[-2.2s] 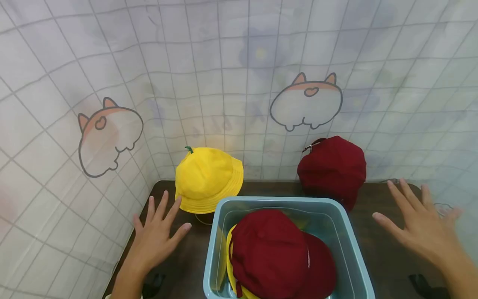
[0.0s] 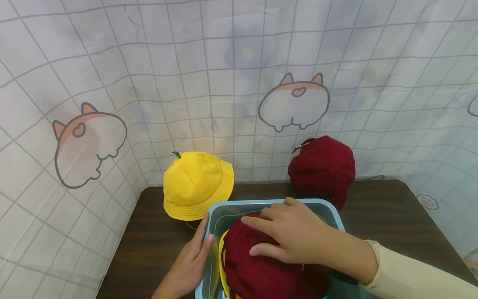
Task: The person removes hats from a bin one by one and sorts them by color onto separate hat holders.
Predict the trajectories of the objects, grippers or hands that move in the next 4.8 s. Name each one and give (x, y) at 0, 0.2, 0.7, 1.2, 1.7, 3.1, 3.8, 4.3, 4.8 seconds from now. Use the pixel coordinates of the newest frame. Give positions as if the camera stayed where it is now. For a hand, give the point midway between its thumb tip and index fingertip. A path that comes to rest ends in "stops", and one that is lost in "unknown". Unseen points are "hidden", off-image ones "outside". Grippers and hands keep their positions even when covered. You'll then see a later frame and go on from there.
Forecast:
dark red baseball cap: (269, 262) (269, 262) (268, 263) (267, 262) (267, 261) (271, 253) (273, 246) (281, 232) (292, 216)
right hand: (247, 232) (244, 235) (245, 242) (247, 242) (249, 240) (261, 225) (273, 211) (284, 200) (301, 179)

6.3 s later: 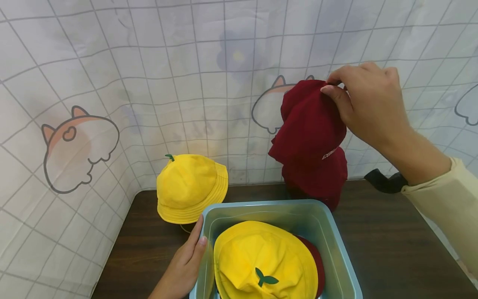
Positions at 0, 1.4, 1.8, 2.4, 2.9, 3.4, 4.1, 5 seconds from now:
dark red baseball cap: (311, 131) (321, 154) (325, 161) (322, 168) (317, 172) stops
right hand: (322, 87) (325, 111) (331, 121) (332, 134) (330, 146) (330, 150) (367, 160) (342, 193)

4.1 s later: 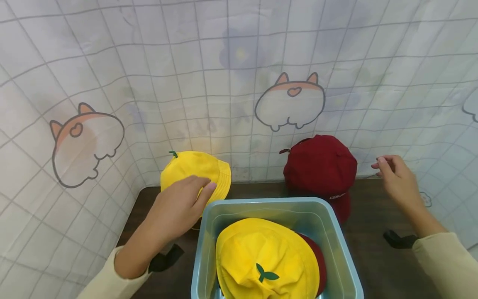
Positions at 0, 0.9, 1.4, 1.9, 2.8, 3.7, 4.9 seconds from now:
left hand: (215, 186) (281, 164) (287, 167) (277, 170) (283, 171) (267, 158) (210, 224)
right hand: (371, 159) (346, 192) (340, 196) (339, 201) (334, 204) (359, 166) (257, 249)

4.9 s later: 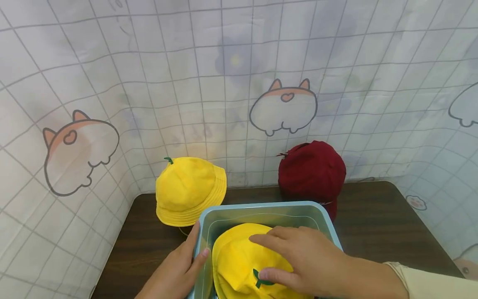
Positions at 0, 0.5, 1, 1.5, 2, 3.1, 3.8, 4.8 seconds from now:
yellow bucket hat with green sprout: (250, 262) (248, 259) (248, 257) (247, 258) (248, 261) (252, 236) (215, 177) (173, 159)
right hand: (254, 253) (250, 280) (253, 282) (255, 275) (255, 262) (259, 199) (212, 134) (165, 124)

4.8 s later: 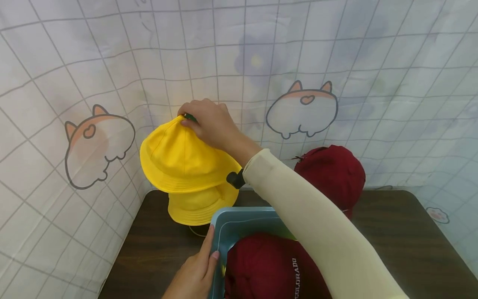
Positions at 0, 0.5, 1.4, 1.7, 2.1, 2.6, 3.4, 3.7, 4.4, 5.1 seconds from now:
yellow bucket hat with green sprout: (188, 158) (195, 183) (201, 183) (201, 183) (201, 183) (202, 186) stops
left hand: (219, 234) (219, 234) (181, 213) (158, 199) (163, 189) (167, 190) (174, 197) (175, 196) (161, 184) (208, 214)
right hand: (182, 123) (185, 148) (225, 132) (243, 157) (243, 176) (245, 185) (240, 190) (241, 189) (251, 168) (252, 209)

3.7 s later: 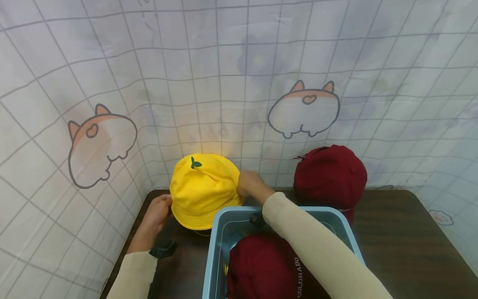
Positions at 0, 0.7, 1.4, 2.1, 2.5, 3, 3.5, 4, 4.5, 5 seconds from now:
dark red baseball cap: (272, 268) (272, 268) (272, 268) (272, 268) (277, 265) (278, 269) (278, 271) (280, 268) (279, 259) (285, 235)
left hand: (177, 196) (163, 183) (210, 213) (226, 225) stops
right hand: (243, 188) (253, 168) (255, 208) (244, 263) (246, 273) (247, 271) (260, 263) (274, 253) (280, 236) (293, 209)

